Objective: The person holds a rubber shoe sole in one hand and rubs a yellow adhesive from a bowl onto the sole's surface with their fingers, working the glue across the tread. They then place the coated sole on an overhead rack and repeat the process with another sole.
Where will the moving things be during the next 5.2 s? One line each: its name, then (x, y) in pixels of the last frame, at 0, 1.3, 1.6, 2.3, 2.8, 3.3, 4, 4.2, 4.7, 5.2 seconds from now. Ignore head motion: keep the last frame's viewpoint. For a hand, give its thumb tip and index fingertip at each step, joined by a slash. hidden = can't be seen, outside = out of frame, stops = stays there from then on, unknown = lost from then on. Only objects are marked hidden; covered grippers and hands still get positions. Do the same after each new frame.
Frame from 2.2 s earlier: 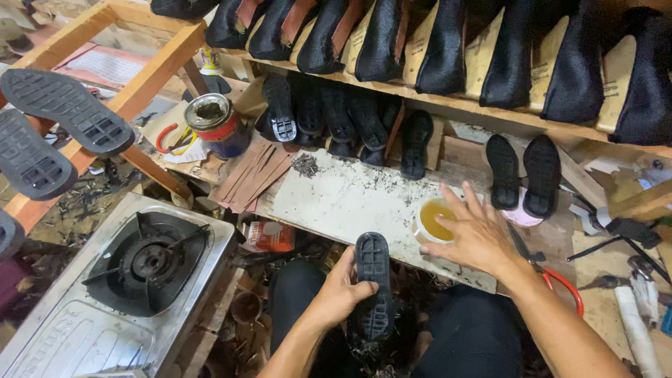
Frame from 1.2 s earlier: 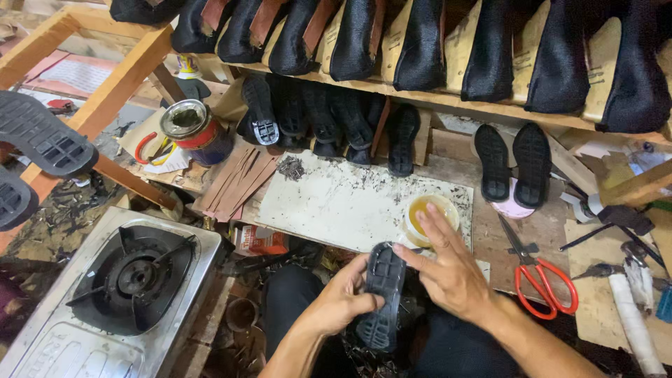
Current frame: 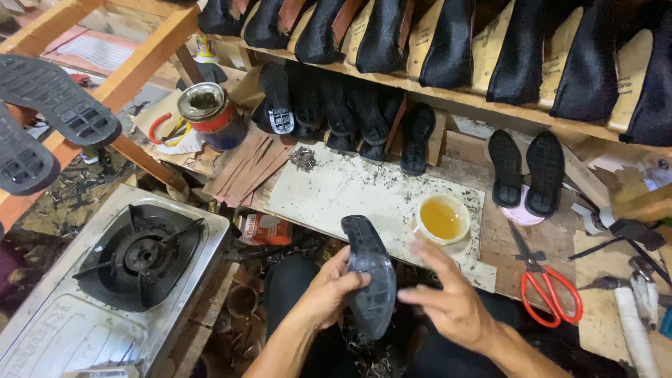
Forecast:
black rubber shoe sole: (370, 275) (394, 326) (381, 316) (472, 150) (471, 155) stops
black rubber shoe sole: (416, 139) (416, 139) (416, 139) (416, 139) (416, 131) (393, 203) (357, 292) (373, 307) (379, 294) (373, 266)
left hand: (369, 285)/(376, 254) (354, 360)/(388, 337) (335, 325)/(349, 299) (320, 276)/(317, 261) (324, 269)/(323, 258) (329, 260)/(334, 240) (352, 290)/(359, 268) (372, 295)/(382, 270) (374, 281)/(382, 256) (372, 271)/(372, 246)
right hand: (421, 299)/(398, 293) (439, 328)/(396, 266) (445, 317)/(411, 241) (455, 175)/(492, 145) (393, 170)/(401, 138) (404, 243)/(421, 199) (435, 251)/(444, 248) (430, 282)/(416, 267) (425, 282)/(402, 270) (394, 306)/(395, 256)

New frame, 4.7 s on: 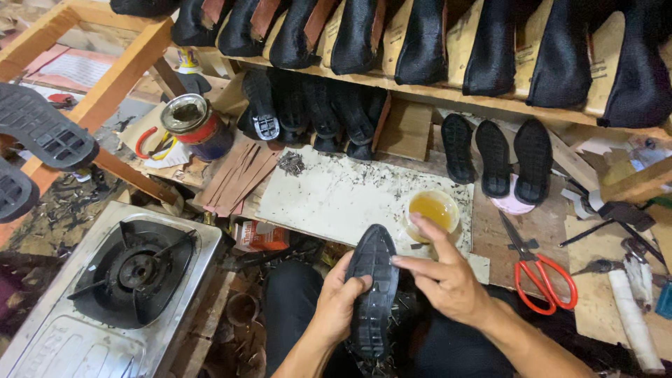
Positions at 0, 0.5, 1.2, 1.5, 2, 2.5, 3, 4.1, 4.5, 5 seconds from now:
black rubber shoe sole: (373, 293) (365, 266) (373, 271) (362, 268) (347, 250) (350, 290) (372, 288) (382, 298) (363, 279) (375, 292)
left hand: (367, 280)/(375, 255) (365, 270)/(364, 245) (373, 303)/(376, 251) (363, 285)/(365, 242) (353, 261)/(344, 228) (341, 291)/(362, 276) (371, 301)/(372, 269) (376, 299)/(384, 256) (358, 273)/(363, 253) (372, 303)/(377, 254)
right hand: (418, 278)/(393, 268) (389, 304)/(387, 254) (407, 287)/(387, 262) (410, 289)/(388, 284) (396, 309)/(371, 307) (419, 281)/(417, 221) (408, 236)/(414, 206) (415, 277)/(392, 257) (435, 249)/(435, 233) (404, 289)/(382, 268)

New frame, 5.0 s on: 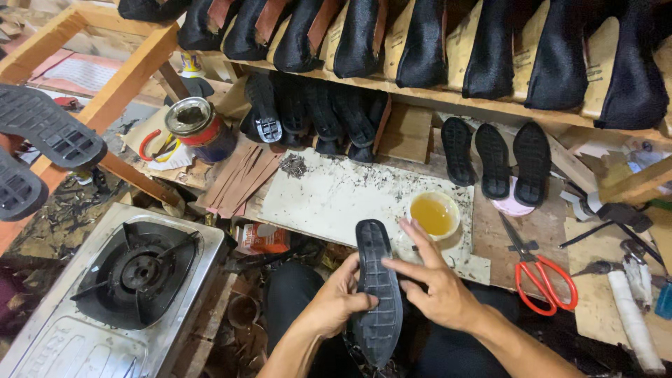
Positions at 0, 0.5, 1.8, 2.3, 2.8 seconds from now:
black rubber shoe sole: (377, 292) (374, 275) (362, 287) (443, 130) (432, 144)
left hand: (374, 304)/(378, 255) (374, 296)/(375, 249) (311, 297)/(313, 254) (296, 278)/(297, 260) (293, 275)/(297, 261)
right hand: (406, 290)/(384, 269) (415, 277)/(392, 260) (420, 298)/(389, 235) (430, 146)/(468, 112) (437, 236)/(437, 214)

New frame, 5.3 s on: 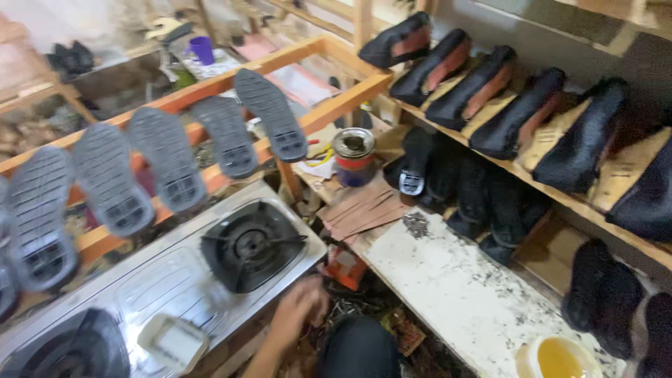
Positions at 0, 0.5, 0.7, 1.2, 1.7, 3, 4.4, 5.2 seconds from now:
dark grey rubber shoe sole: (270, 113) (275, 116) (334, 199) outside (408, 372) outside outside (449, 352)
left hand: (318, 290)/(324, 280) (294, 155)/(308, 150) (358, 267)/(364, 246) outside (406, 368)/(410, 351) outside/(476, 368) outside/(463, 362) outside/(454, 330)

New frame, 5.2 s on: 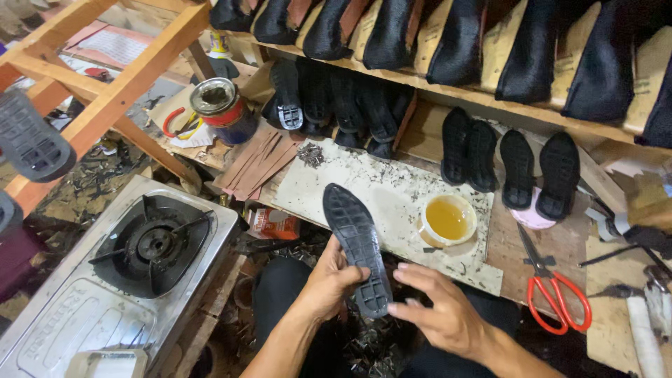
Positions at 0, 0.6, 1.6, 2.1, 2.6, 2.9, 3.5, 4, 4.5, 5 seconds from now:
dark grey rubber shoe sole: (358, 248) (357, 242) (382, 285) (390, 290) (383, 285) (370, 277) (376, 281) (370, 249) (370, 249) (372, 320)
left hand: (367, 273)/(365, 230) (375, 254)/(356, 219) (378, 295)/(385, 257) (382, 292)/(396, 251) (377, 282)/(386, 250) (372, 291)/(374, 253) (374, 303)/(387, 257) (376, 273)/(379, 237) (377, 265)/(375, 234) (347, 346)/(381, 312)
right hand: (405, 304)/(388, 304) (406, 297)/(385, 288) (434, 250)/(446, 221) (422, 281)/(402, 260) (426, 282)/(404, 281) (447, 247)/(456, 236) (419, 292)/(394, 279) (423, 284)/(401, 278) (409, 306)/(386, 307) (430, 312)/(388, 257)

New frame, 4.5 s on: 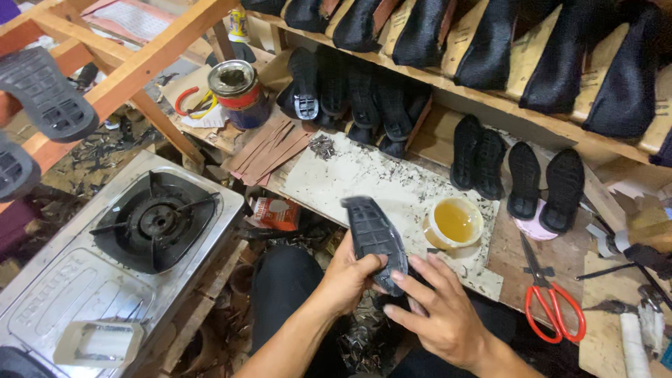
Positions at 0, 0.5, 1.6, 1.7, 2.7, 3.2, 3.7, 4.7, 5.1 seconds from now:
dark grey rubber shoe sole: (377, 244) (375, 313) (77, 23) (84, 26) (95, 31) stops
dark grey rubber shoe sole: (46, 94) (46, 94) (46, 94) (46, 94) (221, 267) (358, 303) (371, 287) (361, 288) (383, 297)
left hand: (383, 260)/(382, 230) (348, 337)/(384, 306) (294, 252)/(296, 236) (292, 251)/(294, 236) (222, 244)/(252, 211) (319, 258)/(370, 247) (368, 291)/(373, 279) (357, 282)/(367, 268) (375, 296)/(393, 270)
right hand: (411, 303)/(391, 301) (432, 311)/(393, 254) (123, 49)/outside (133, 63)/outside (309, 315)/(289, 300) (377, 287)/(392, 248) (388, 283)/(396, 258) (437, 246)/(452, 231) (425, 280)/(409, 263)

